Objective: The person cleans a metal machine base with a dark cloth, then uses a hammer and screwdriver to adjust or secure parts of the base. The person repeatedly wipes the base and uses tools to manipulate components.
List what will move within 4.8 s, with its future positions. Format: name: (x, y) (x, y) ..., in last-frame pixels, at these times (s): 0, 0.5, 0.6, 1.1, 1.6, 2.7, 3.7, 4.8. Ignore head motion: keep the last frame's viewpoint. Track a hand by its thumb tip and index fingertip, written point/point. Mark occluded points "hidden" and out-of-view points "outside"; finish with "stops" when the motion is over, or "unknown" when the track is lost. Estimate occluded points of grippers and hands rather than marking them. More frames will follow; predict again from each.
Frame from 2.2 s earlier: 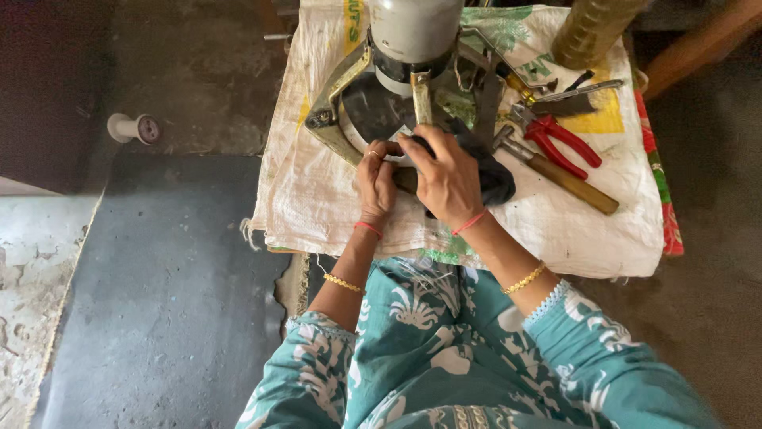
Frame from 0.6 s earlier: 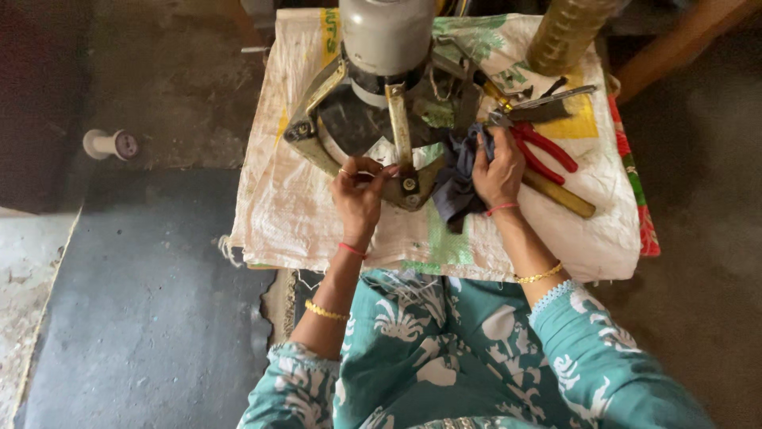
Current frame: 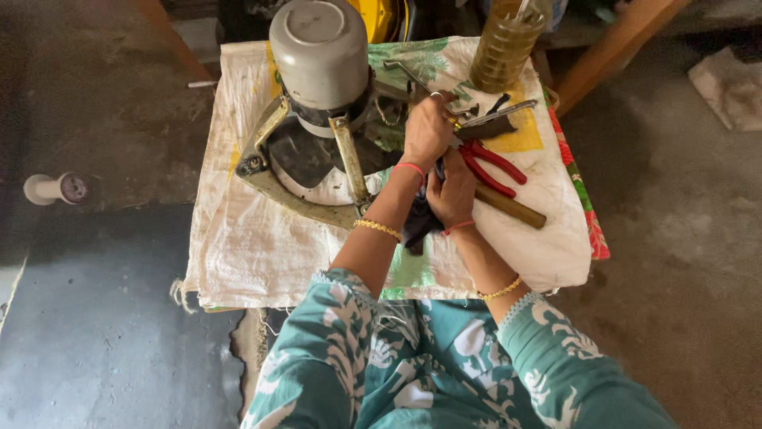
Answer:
dark blue-grey cloth: (420, 217) (421, 223) (421, 224) (422, 225) (418, 227) (418, 221) (417, 214) (433, 198)
left hand: (441, 111)/(453, 95) (451, 129)/(456, 104) (454, 126)/(449, 108) (447, 120)/(443, 113) (463, 127)/(458, 95) (479, 135)/(454, 103) (464, 114)/(446, 99) (374, 157)/(420, 159)
right hand: (432, 166)/(437, 152) (431, 169)/(436, 158) (432, 171)/(436, 158) (430, 170)/(438, 169) (428, 173)/(435, 166) (428, 171)/(433, 155) (430, 165)/(431, 152) (446, 153)/(444, 141)

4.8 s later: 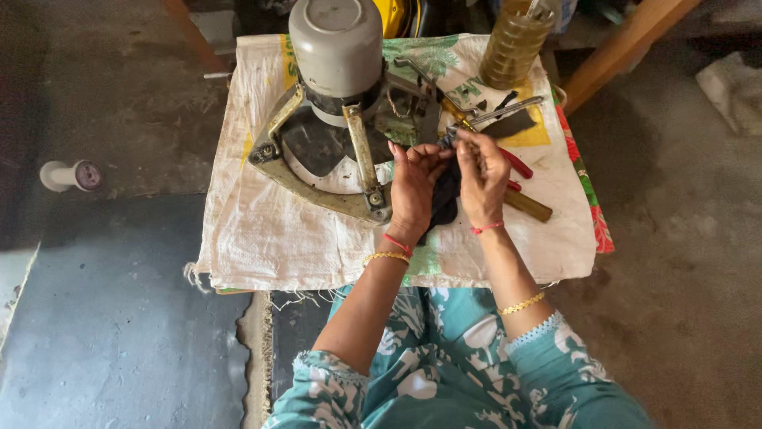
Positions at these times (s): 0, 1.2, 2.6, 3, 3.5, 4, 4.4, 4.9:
dark blue-grey cloth: (445, 191) (360, 122) (346, 126) (351, 128) (352, 183) (339, 123) (365, 190) (346, 137)
left hand: (389, 149)/(434, 152) (258, 141)/(237, 133) (274, 144)/(262, 136) (277, 141)/(255, 133) (276, 142)/(263, 136) stops
right hand: (460, 147)/(458, 135) (377, 137)/(374, 119) (332, 145)/(340, 127) (331, 135)/(343, 125) (339, 159)/(348, 152) (327, 133)/(337, 128) (343, 170)/(351, 164) (335, 150)/(341, 141)

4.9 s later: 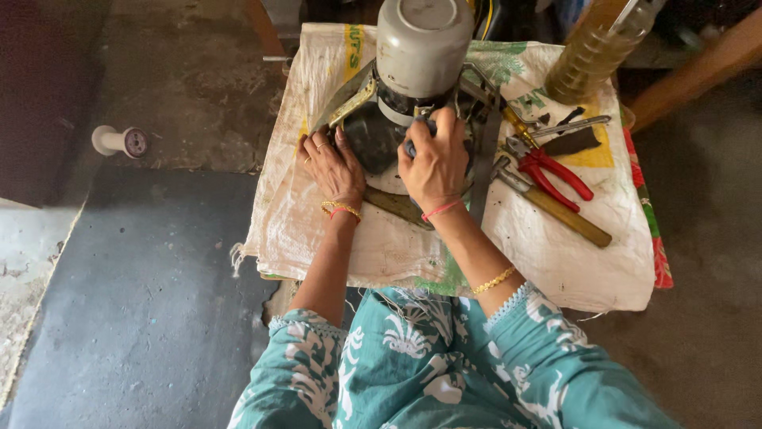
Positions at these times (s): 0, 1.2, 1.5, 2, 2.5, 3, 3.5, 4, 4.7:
dark blue-grey cloth: (418, 135) (449, 207) (424, 139) (454, 205) (445, 174) (478, 179) (433, 143) (459, 143) (476, 150)
metal machine base with grey motor: (406, 120) (410, 126) (411, 123) (422, 123) (419, 127) (427, 115) (408, 133) (413, 121) (413, 121)
left hand: (338, 131)/(326, 125) (342, 131)/(319, 122) (352, 134)/(324, 115) (442, 139)/(431, 141) (409, 138)/(433, 141) (402, 153)/(423, 138) (419, 161)/(425, 138) (425, 178)/(454, 162) (472, 205)/(487, 177)
right hand: (403, 146)/(413, 138) (429, 199)/(439, 198) (408, 144)/(417, 134) (439, 206)/(444, 198) (429, 182)/(437, 163) (479, 144)/(486, 138) (425, 171)/(438, 148) (479, 166)/(486, 121) (523, 122)/(481, 124)

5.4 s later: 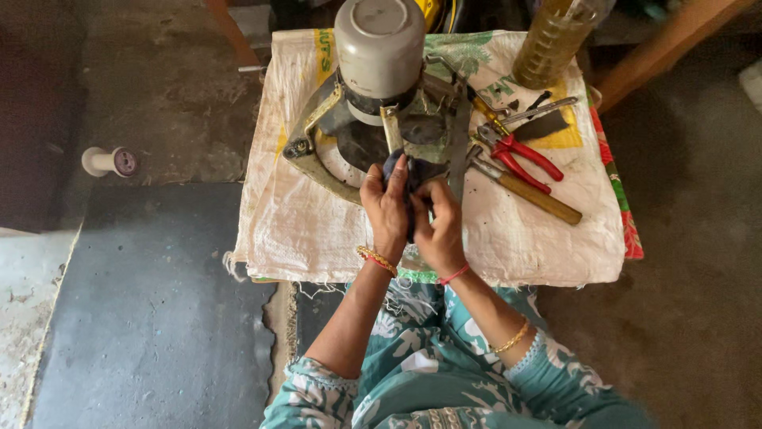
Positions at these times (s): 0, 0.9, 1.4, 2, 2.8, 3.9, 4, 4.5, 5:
dark blue-grey cloth: (402, 185) (492, 185) stops
dark piece of sandpaper: (541, 126) (539, 129) (529, 132) (411, 155) (396, 121) (399, 137) (402, 145) stops
left hand: (401, 160)/(396, 177) (347, 174)/(322, 161) (350, 156)/(318, 141) (340, 157)/(317, 148) (343, 156)/(327, 153) (346, 155)/(333, 154) stops
right hand: (417, 195)/(419, 193) (544, 138)/(565, 123) (534, 139)/(536, 123) (411, 158)/(407, 147) (386, 121)/(412, 128) (381, 130)/(406, 142) (386, 144)/(411, 156) stops

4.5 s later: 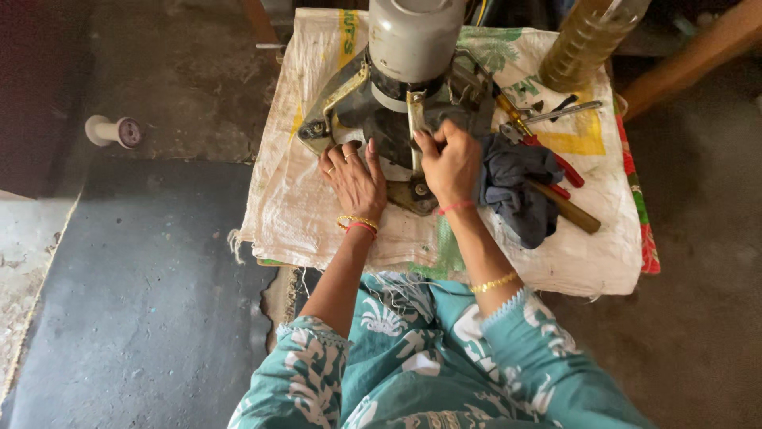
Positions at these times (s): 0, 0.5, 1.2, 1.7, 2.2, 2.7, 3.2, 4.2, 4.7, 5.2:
dark piece of sandpaper: (432, 139) (436, 137) (437, 168) (437, 164) (435, 150) (443, 112) (441, 132) (440, 159) (453, 116) (453, 116)
left hand: (373, 144)/(356, 145) (375, 146)/(361, 147) (377, 145)/(361, 149) (377, 145)/(362, 148) (377, 145)/(362, 148) (381, 145)/(363, 149) (378, 145)/(366, 149) (380, 145)/(366, 152) (375, 144)/(356, 138) (442, 166)/(400, 121)
right hand: (417, 135)/(440, 151) (418, 132)/(437, 147) (417, 150)/(442, 164) (417, 148)/(438, 163) (416, 141)/(440, 156) (434, 101)/(450, 121) (421, 123)/(443, 134) (416, 161)/(436, 164) (506, 149)/(515, 147) (502, 154)/(513, 149)

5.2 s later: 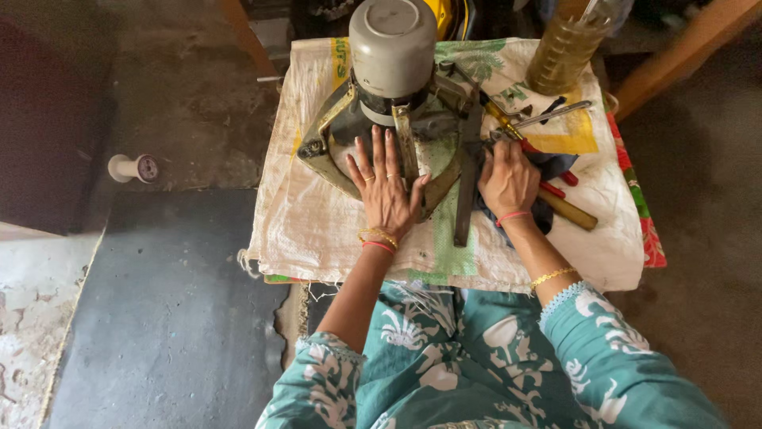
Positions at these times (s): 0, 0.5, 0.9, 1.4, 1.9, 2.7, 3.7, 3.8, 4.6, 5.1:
left hand: (427, 170)/(383, 131) (439, 174)/(404, 130) (432, 178)/(414, 137) (429, 180)/(403, 141) (446, 173)/(407, 129) (458, 184)/(409, 140) (457, 184)/(408, 140) (460, 176)/(408, 131) (444, 204)/(415, 158) (454, 178)/(424, 136)

